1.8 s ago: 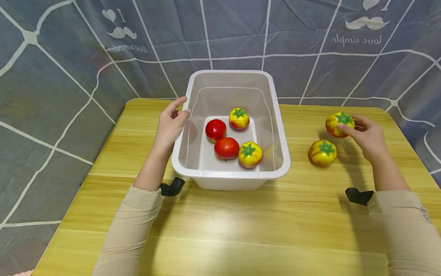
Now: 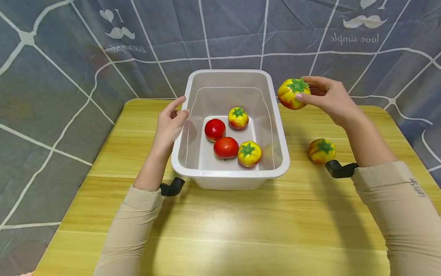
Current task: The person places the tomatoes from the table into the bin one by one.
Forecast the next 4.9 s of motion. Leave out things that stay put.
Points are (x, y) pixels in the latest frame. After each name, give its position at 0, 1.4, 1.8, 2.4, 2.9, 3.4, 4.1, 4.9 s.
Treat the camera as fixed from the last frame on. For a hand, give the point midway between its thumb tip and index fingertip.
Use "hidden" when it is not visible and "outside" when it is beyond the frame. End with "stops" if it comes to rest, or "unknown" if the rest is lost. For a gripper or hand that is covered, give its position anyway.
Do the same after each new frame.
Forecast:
yellow and red tomato: (294, 94) (241, 134) stops
yellow and red tomato: (322, 151) (322, 151) (322, 151) (322, 151) (322, 151) (322, 151) (323, 150) (316, 140)
right hand: (297, 87) (264, 88) (271, 88) (314, 104) (329, 123) (328, 139) (327, 146) (318, 135)

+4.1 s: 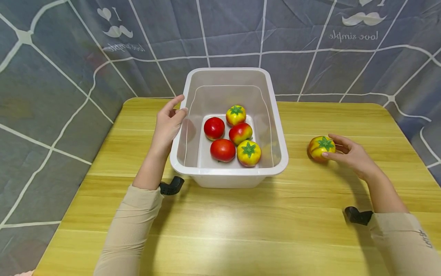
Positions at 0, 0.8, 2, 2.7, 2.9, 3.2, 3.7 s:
yellow and red tomato: (321, 149) (314, 138) (297, 87) (264, 61) (252, 62) (241, 69) hidden
right hand: (325, 144) (317, 134) (299, 81) (267, 52) (254, 54) (241, 61) unknown

